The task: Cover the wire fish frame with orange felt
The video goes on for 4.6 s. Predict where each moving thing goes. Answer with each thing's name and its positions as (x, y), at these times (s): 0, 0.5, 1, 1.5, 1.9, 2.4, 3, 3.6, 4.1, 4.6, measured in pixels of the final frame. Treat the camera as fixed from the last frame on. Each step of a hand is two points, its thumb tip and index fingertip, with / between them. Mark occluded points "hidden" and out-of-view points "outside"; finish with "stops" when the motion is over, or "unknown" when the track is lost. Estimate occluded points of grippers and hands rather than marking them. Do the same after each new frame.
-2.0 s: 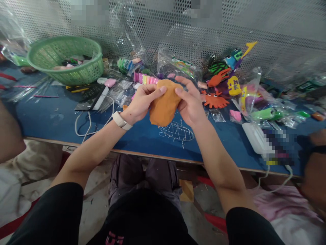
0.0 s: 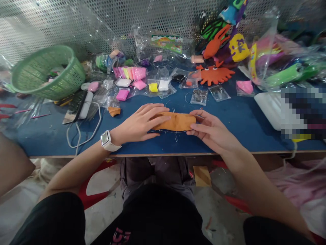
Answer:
orange felt sheet: (173, 122) (174, 123) (168, 122) (171, 123) (167, 122) (161, 114) (153, 104) (155, 107) (156, 109) (157, 110)
wire fish frame: (172, 132) (173, 134) hidden hidden hidden (156, 124) (144, 114) (147, 105) (148, 105) (150, 108)
left hand: (159, 133)/(171, 117) (157, 135)/(172, 123) (162, 134)/(169, 109) (163, 133)/(171, 111) (157, 130)/(162, 104) (149, 114)/(154, 102) (141, 102)/(148, 90) (143, 108)/(153, 94) (149, 110)/(151, 107) (141, 98)/(146, 110)
right hand: (186, 124)/(190, 115) (186, 138)/(191, 120) (171, 137)/(171, 113) (175, 139)/(173, 115) (173, 133)/(170, 113) (161, 126)/(161, 105) (151, 121)/(153, 87) (154, 117)/(149, 90) (153, 119)/(149, 91) (155, 119)/(152, 88)

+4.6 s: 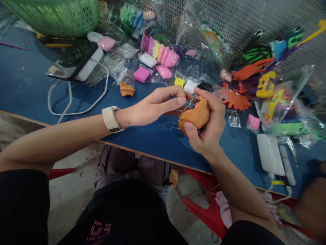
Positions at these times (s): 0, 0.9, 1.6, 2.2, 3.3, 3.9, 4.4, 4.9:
orange felt sheet: (196, 115) (199, 115) (192, 119) (192, 120) (191, 122) (191, 114) (181, 115) (175, 109)
wire fish frame: (187, 108) (189, 109) (192, 104) (192, 105) hidden hidden (165, 126) (173, 129)
left hand: (199, 96)/(179, 109) (201, 98)/(183, 110) (201, 113)/(183, 115) (203, 118)/(184, 118) (207, 122)/(180, 118) (204, 117)/(177, 113) (183, 66)/(179, 90) (172, 54)/(177, 88)
right hand: (181, 122)/(197, 85) (193, 119)/(201, 86) (194, 127)/(203, 88) (189, 131)/(200, 104) (184, 128)/(195, 101) (180, 120)/(191, 91) (198, 111)/(174, 112) (194, 120)/(182, 105)

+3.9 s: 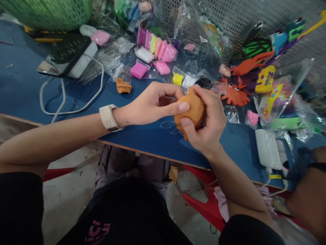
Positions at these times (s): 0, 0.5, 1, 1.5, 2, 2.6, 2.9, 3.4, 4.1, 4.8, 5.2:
orange felt sheet: (190, 111) (179, 112) (173, 106) (173, 105) (201, 83) (203, 91) (204, 91) (212, 91) (218, 92) (220, 88) (220, 89)
wire fish frame: hidden (164, 124) (172, 126) (179, 129) (188, 108) (186, 114) (186, 114) (213, 101) (224, 97) (225, 95) (225, 94)
left hand: (203, 114)/(176, 110) (181, 60)/(177, 86) (169, 47)/(175, 85) (168, 63)/(181, 87) (181, 108)/(185, 73) (185, 117)/(193, 85) (188, 118)/(196, 91) (182, 115)/(211, 103) (189, 142)/(203, 112) (181, 134)/(201, 105) (180, 130)/(199, 105)
right hand: (179, 117)/(189, 86) (197, 107)/(173, 109) (193, 117)/(180, 102) (193, 115)/(180, 100) (189, 114)/(192, 89) (191, 106)/(185, 106) (190, 106)/(186, 104) (195, 105)/(188, 107) (198, 105)/(188, 111) (201, 101)/(191, 104) (201, 100)/(192, 104)

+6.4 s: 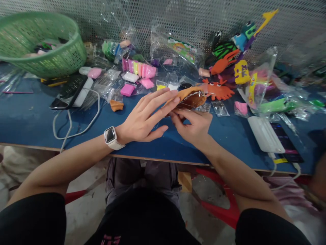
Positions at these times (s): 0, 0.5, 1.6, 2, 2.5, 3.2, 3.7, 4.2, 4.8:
orange felt sheet: (185, 94) (187, 94) (187, 96) (174, 107) (181, 107) (182, 109) (182, 112) (182, 113) (184, 116)
wire fish frame: (191, 99) (192, 99) (192, 101) (179, 111) (181, 112) (183, 116) (182, 118) (179, 120) (180, 120)
left hand: (166, 133)/(179, 101) (168, 135)/(183, 105) (167, 135)/(184, 110) (172, 117)/(184, 89) (170, 116)/(186, 97) (168, 123)/(187, 92) (166, 129)/(190, 99) (168, 131)/(187, 95) (169, 126)/(191, 106)
right hand: (171, 111)/(167, 113) (172, 112)/(167, 115) (171, 113)/(165, 115) (165, 119)/(165, 126) (163, 119)/(164, 125) (168, 118)/(170, 132) (165, 120)/(166, 129) (166, 121)/(169, 133) (163, 122)/(168, 134)

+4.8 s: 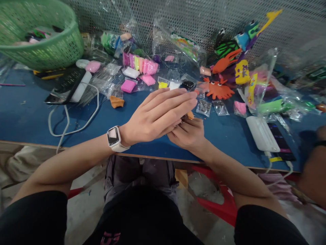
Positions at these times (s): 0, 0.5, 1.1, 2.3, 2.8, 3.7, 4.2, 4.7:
orange felt sheet: (190, 114) (192, 104) (193, 92) (187, 88) (187, 88) (190, 86) (189, 89) (189, 98)
wire fish frame: (185, 118) (192, 108) (187, 107) (190, 96) (188, 97) (191, 99) (196, 98) hidden
left hand: (175, 124)/(198, 104) (169, 137)/(195, 93) (171, 123)/(180, 87) (165, 109)/(182, 86) (164, 108)/(174, 93) (163, 108)/(170, 97) (164, 108)/(171, 98) (168, 123)/(172, 107)
right hand: (167, 120)/(171, 132) (168, 116)/(168, 121) (199, 96)/(189, 99) (196, 86)/(193, 96) (192, 88)/(191, 97) (192, 89)/(193, 96) (197, 88)/(194, 95) (200, 92)/(190, 99)

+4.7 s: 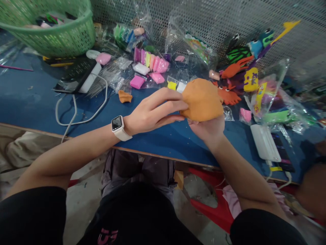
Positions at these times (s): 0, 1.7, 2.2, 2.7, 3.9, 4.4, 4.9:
orange felt sheet: (202, 100) (222, 105) (202, 101) (194, 99) (175, 115) (169, 109) (168, 112)
wire fish frame: hidden (205, 121) hidden hidden (183, 129) (154, 118) hidden
left hand: (179, 123)/(184, 106) (184, 130)/(189, 124) (186, 128)/(182, 119) (184, 123)/(174, 112) (172, 85)/(173, 98) (159, 74)/(168, 92) (166, 90)/(170, 86)
right hand: (213, 95)/(200, 101) (209, 93)/(213, 110) (209, 104)/(208, 99) unknown

